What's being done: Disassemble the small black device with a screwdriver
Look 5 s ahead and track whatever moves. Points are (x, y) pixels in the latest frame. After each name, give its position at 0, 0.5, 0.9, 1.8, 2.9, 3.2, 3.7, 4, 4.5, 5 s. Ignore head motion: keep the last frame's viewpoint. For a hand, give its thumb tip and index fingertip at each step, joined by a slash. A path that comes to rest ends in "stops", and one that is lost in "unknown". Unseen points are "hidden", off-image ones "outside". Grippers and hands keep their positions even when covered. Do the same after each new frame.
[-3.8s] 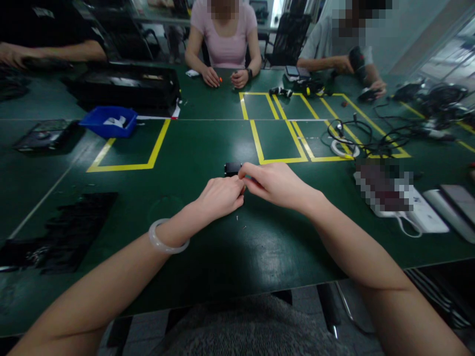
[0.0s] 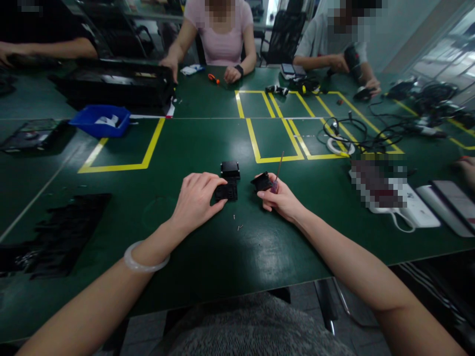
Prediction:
small precision screwdriver: (278, 178) (277, 177) (277, 179) (262, 191) (259, 191) (258, 191) (263, 187) stops
black plastic device cover: (261, 182) (260, 182) (260, 183) (256, 206) (250, 201) stops
left hand: (222, 197)/(225, 185) (224, 197)/(226, 184) (225, 197)/(226, 184) (241, 210)/(255, 195) (234, 216)/(235, 215) (235, 212)/(232, 217) (244, 208)/(241, 206) (240, 229)/(240, 222) (245, 213)/(243, 214) (231, 230)/(236, 226)
right hand: (256, 194)/(258, 179) (256, 195)/(257, 180) (256, 195)/(257, 182) (259, 200)/(255, 218) (255, 198)/(252, 197) stops

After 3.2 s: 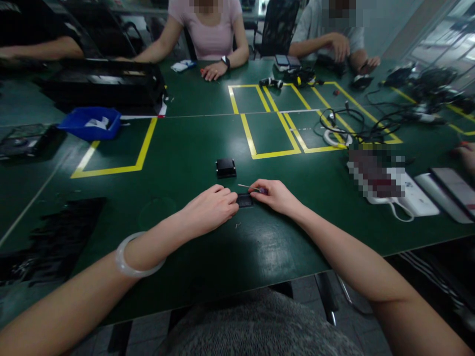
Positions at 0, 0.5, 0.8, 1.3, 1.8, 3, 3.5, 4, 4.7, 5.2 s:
left hand: (232, 210)/(229, 215) (240, 206)/(237, 204) (237, 227)/(238, 220) (242, 211)/(240, 212) (228, 228)/(233, 224) (229, 213)/(230, 208) (241, 215)/(236, 215) (225, 193)/(228, 191) (235, 206)/(235, 204) (242, 200)/(241, 201)

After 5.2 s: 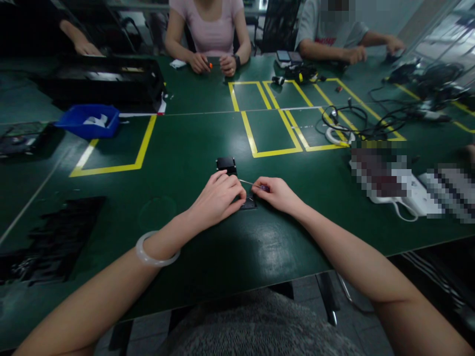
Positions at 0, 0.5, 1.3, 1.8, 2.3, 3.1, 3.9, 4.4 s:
small precision screwdriver: (256, 186) (250, 195) (252, 200) (235, 207) (235, 216) (261, 178) (238, 163) (228, 168)
black plastic device base: hidden (217, 197) (224, 196) (220, 201) (229, 210) (234, 216) stops
black plastic device cover: (248, 204) (246, 204) (238, 226) (190, 213) (206, 218) (214, 223) stops
small black box device: (226, 164) (226, 164) (226, 164) (226, 164) (226, 164) (225, 166) (220, 180) (217, 183)
left hand: (243, 199)/(242, 200) (219, 207)/(221, 187) (234, 232)/(235, 219) (186, 222)/(183, 209) (206, 225)/(204, 211) (223, 176)/(220, 156) (221, 187)/(221, 175) (218, 190)/(217, 178)
right hand: (252, 191)/(254, 195) (252, 197)/(250, 197) (247, 204)/(247, 201) (233, 210)/(230, 188) (237, 218)/(231, 202) (260, 177)/(254, 179) (237, 149)/(242, 156) (225, 157)/(229, 163)

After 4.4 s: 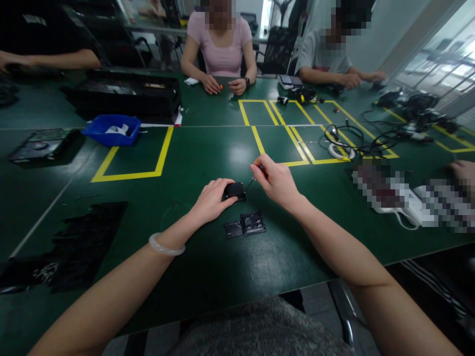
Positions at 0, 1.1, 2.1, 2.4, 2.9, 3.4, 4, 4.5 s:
small precision screwdriver: (254, 177) (250, 184) (259, 184) (264, 184) (268, 185) stops
left hand: (237, 198)/(235, 186) (238, 198)/(237, 186) (239, 198)/(244, 184) stops
right hand: (252, 167)/(254, 172) (248, 174)/(249, 178) (258, 173)/(258, 176) (264, 172)/(264, 175) (268, 174)/(266, 179) (269, 177)/(265, 175) (270, 176)/(266, 177) (268, 178)/(267, 181)

